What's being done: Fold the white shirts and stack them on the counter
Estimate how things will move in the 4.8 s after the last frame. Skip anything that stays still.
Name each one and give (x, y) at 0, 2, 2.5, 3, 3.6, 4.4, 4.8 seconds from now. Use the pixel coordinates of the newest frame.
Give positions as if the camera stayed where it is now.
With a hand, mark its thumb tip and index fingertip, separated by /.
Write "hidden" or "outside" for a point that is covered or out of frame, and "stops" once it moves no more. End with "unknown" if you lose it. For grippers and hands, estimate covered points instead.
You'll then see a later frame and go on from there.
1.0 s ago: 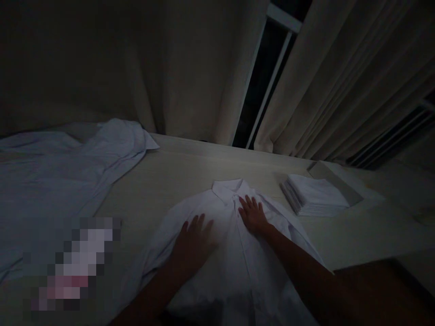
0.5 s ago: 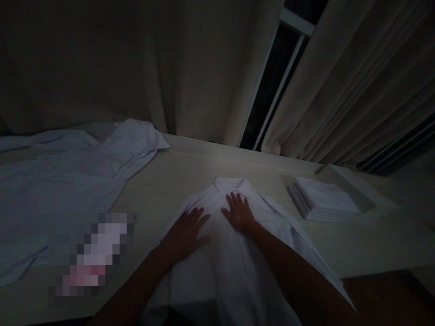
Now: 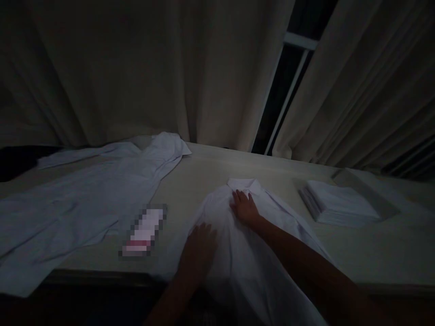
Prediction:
white long-sleeved collared shirt: (241, 249) (252, 249) (248, 259) (246, 259) (249, 254) (249, 240) (241, 237)
right hand: (232, 206)/(234, 195) (211, 225)/(213, 212) (268, 236)/(264, 222) (263, 229)/(263, 215) (265, 216)/(264, 208) (282, 198)/(278, 193) (273, 200)/(274, 192)

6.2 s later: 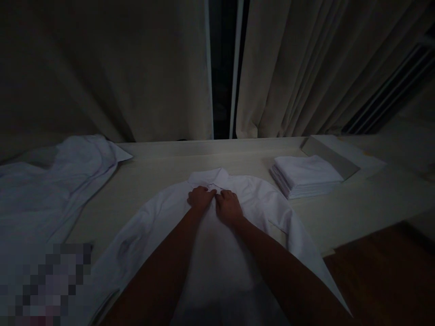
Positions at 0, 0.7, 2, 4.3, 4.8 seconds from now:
white long-sleeved collared shirt: (214, 246) (217, 247) (216, 241) (210, 251) (205, 254)
right hand: (219, 201)/(217, 197) (218, 202)/(216, 197) (218, 201)/(219, 196) (128, 266)/(131, 247) (132, 243)/(133, 233)

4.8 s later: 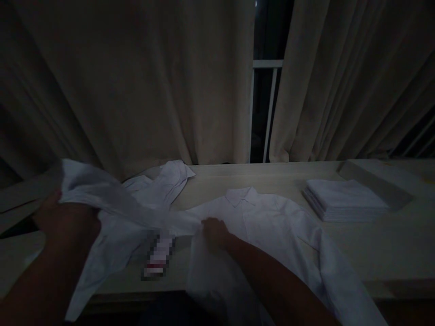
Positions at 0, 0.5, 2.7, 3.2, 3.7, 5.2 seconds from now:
white long-sleeved collared shirt: (248, 249) (249, 249) (249, 241) (244, 240) (241, 240) (256, 244)
right hand: (204, 228)/(203, 223) (277, 193)/(264, 198) (198, 210)/(206, 205) (194, 196)/(196, 195) (244, 200)/(244, 197) (290, 216)/(295, 210)

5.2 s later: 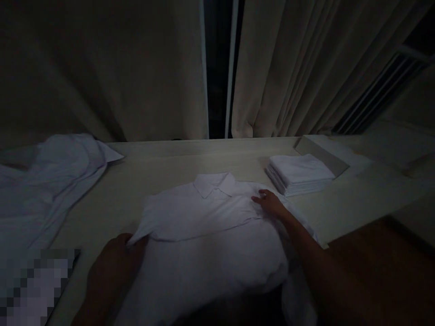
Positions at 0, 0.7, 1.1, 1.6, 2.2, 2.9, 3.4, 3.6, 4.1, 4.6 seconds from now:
white long-sleeved collared shirt: (214, 243) (213, 246) (198, 251) (184, 255) (189, 259) (190, 258) (204, 248) (211, 247) (221, 235) (226, 241)
left hand: (146, 238)/(136, 239) (128, 249)/(125, 243) (124, 253)/(123, 246) (115, 259)/(119, 243) (144, 245)/(143, 226) (154, 247)/(135, 234) (200, 251)/(199, 231) (244, 243)/(243, 224) (262, 221)/(259, 208) (268, 228)/(262, 215)
right hand: (253, 200)/(258, 193) (260, 210)/(260, 195) (168, 208)/(171, 200) unknown

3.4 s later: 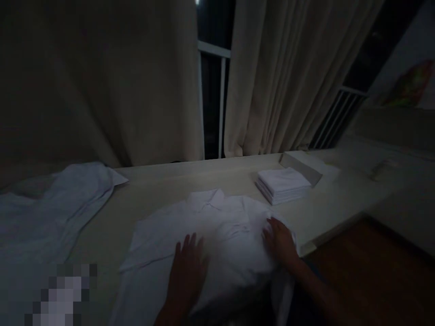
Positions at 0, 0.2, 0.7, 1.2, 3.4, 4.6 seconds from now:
white long-sleeved collared shirt: (207, 254) (213, 252) (221, 241) (226, 244) (212, 248) (207, 256)
left hand: (204, 256)/(202, 239) (241, 247)/(239, 231) (255, 227)/(252, 216) (260, 231)/(255, 221) (149, 231)/(140, 236) (153, 241)/(149, 239)
right hand: (265, 232)/(266, 221) (277, 231)/(279, 221) (285, 232)/(284, 220) (296, 243)/(298, 237) (261, 219)/(261, 214) (240, 205)/(242, 198)

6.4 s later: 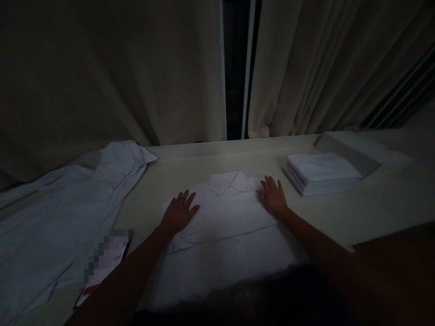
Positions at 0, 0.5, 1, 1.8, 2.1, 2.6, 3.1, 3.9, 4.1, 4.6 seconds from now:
left hand: (197, 208)/(194, 195) (177, 220)/(177, 214) (175, 216)/(174, 219) (165, 221)/(160, 213) (188, 234)/(185, 217) (189, 234)/(185, 216) (188, 233)/(179, 217) (194, 222)/(183, 207) (199, 209)/(195, 196) (201, 201)/(196, 190)
right hand: (260, 192)/(263, 182) (275, 199)/(273, 194) (261, 192)/(258, 190) (280, 199)/(282, 193) (292, 218)/(294, 206) (296, 217)/(291, 214) (286, 220)/(287, 205) (275, 224)/(278, 207) (275, 223)/(276, 208) (266, 201)/(268, 190)

